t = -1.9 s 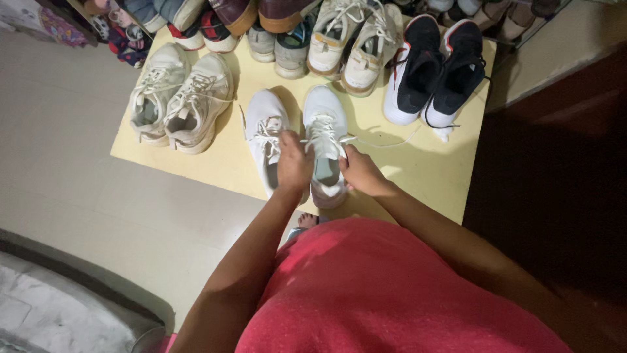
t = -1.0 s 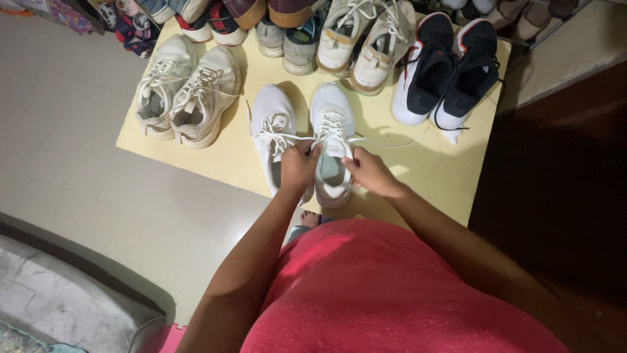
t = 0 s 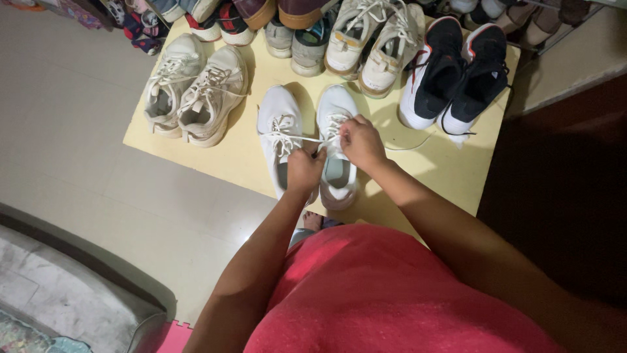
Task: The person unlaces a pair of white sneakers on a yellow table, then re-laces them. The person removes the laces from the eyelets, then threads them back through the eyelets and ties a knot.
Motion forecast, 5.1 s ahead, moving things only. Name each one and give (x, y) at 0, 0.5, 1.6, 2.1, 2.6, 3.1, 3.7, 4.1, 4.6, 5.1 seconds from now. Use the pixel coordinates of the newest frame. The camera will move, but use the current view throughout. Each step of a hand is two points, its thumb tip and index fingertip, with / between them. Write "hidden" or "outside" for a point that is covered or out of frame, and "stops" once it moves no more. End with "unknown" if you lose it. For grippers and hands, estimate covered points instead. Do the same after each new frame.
white shoelace: (335, 131) (331, 133) (343, 135) (336, 134) (336, 135) (351, 139) (346, 131) (348, 140) (339, 136) (339, 133)
left hand: (326, 150)/(321, 146) (325, 150)/(320, 147) (326, 151)/(322, 151) (327, 149)/(322, 149) (330, 150)/(326, 148) (323, 149)/(319, 148) (333, 167)/(361, 139) (339, 152)/(348, 134) (296, 113)/(290, 99) (340, 151)/(346, 148)
right hand: (341, 138)/(342, 133) (333, 145)/(335, 144) (366, 124)/(367, 120) (344, 142)/(344, 140) (337, 150)/(338, 142) (420, 102)/(420, 104) (359, 152)/(365, 159) (358, 161)/(363, 160) (353, 156)/(364, 152) (353, 156)/(355, 157)

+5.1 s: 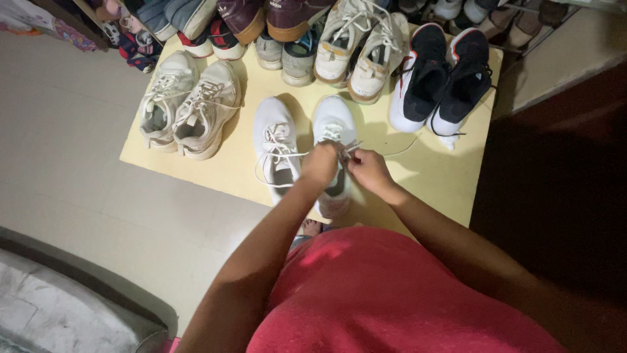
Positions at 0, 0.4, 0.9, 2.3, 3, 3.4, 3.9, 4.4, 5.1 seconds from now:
white shoelace: (334, 138) (336, 136) (328, 132) (341, 125) (341, 135) (343, 134) (337, 134) (335, 134) (334, 128)
left hand: (335, 156)/(342, 153) (339, 156)/(339, 144) (343, 149)/(339, 146) (352, 147)/(345, 141) (329, 185)/(340, 178) (338, 150)/(328, 141) (325, 148)/(312, 144) (318, 150)/(307, 138) (334, 166)/(320, 149)
right hand: (348, 161)/(351, 161) (350, 159)/(352, 162) (349, 150)/(354, 157) (358, 150)/(362, 150) (356, 152)/(362, 149) (353, 150)/(355, 131) (355, 136)/(346, 132) (351, 128)/(349, 129) (348, 107)/(347, 108)

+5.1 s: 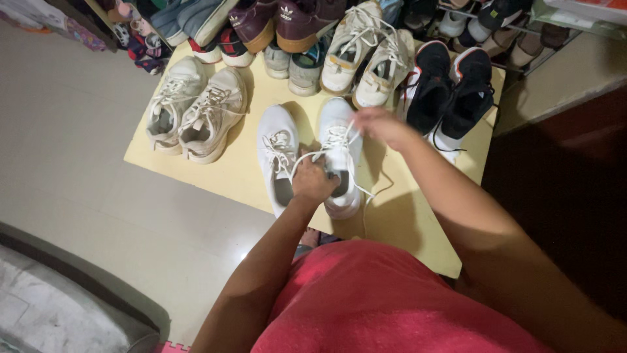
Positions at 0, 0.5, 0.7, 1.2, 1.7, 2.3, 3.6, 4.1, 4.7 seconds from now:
left hand: (337, 179)/(324, 161) (335, 169)/(329, 161) (336, 169)/(329, 161) (336, 157)/(331, 148) (333, 141)/(329, 139) (221, 99)/(231, 108) (330, 166)/(319, 165) (339, 156)/(330, 160) (330, 161)/(318, 168)
right hand: (353, 122)/(352, 123) (416, 105)/(419, 90) (420, 104)/(420, 113) (352, 160)/(362, 157) (359, 160)/(367, 158) (361, 160)/(369, 159) (341, 152)/(341, 148) (350, 151)/(344, 147) (351, 157)/(347, 145)

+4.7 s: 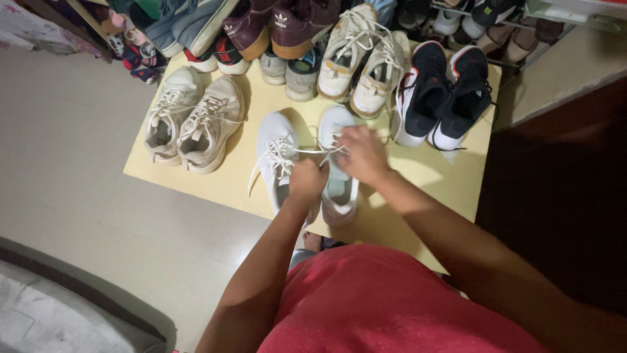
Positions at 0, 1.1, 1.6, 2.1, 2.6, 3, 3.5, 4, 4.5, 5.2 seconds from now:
left hand: (327, 164)/(316, 171) (325, 162)/(313, 172) (332, 169)/(334, 154) (308, 158)/(308, 151) (331, 159)/(331, 156) (287, 146)/(287, 129) (316, 151)/(317, 147) (228, 135)/(213, 127) (327, 163)/(321, 165) (317, 159)/(312, 162)
right hand: (348, 159)/(343, 147) (373, 133)/(371, 131) (356, 158)/(368, 137) (350, 173)/(353, 163) (352, 171)/(354, 155) (352, 167)/(357, 158) (352, 167)/(359, 159) (352, 168)/(358, 160) (347, 176)/(353, 164) (350, 149)/(354, 146)

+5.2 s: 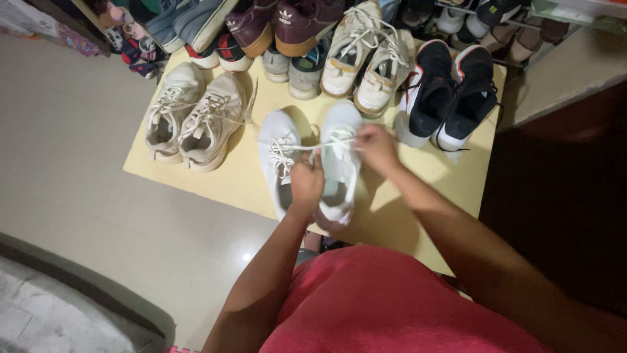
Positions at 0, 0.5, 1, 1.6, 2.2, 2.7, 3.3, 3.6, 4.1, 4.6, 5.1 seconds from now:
white shoelace: (340, 141) (329, 145) (340, 140) (353, 140) (352, 142) (350, 141) (345, 134) (350, 133) (339, 134) (345, 138) (333, 135)
left hand: (321, 152)/(316, 155) (326, 154)/(321, 158) (322, 151)/(317, 152) (317, 148)/(312, 152) (328, 164)/(329, 142) (324, 133)/(323, 126) (278, 129)/(283, 125) (336, 148)/(340, 136) (309, 139)/(314, 132) (330, 156)/(329, 146) (282, 122)/(288, 120)
right hand: (354, 144)/(358, 141) (339, 152)/(340, 149) (363, 136)/(362, 130) (417, 119)/(421, 120) (353, 165)/(353, 159) (357, 163)/(357, 158) (365, 158)/(367, 153) (354, 161)/(353, 153) (357, 156)/(360, 153) (354, 164)/(352, 153) (360, 159)/(363, 156)

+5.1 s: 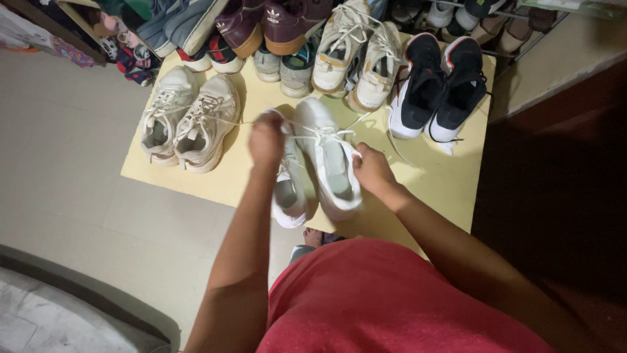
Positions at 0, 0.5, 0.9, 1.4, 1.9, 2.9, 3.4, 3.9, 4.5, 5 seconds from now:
white shoelace: (326, 134) (338, 134) (333, 143) (325, 147) (329, 144) (330, 134) (326, 139) (358, 152) (345, 141) (345, 144)
left hand: (275, 124)/(281, 121) (311, 135)/(281, 118) (315, 153)/(314, 148) (322, 155)/(322, 149) (321, 152)/(322, 147) (313, 147)/(313, 141) (318, 149)/(318, 142) (304, 145)/(304, 139) (312, 153)/(316, 138) (338, 159)/(332, 152)
right hand: (353, 157)/(357, 154) (351, 161)/(354, 160) (349, 169)/(352, 166) (334, 150)/(337, 149) (336, 154)/(337, 147) (345, 138)/(348, 134) (332, 147)/(334, 139) (436, 96)/(440, 93) (338, 171)/(346, 157) (356, 167)/(360, 160)

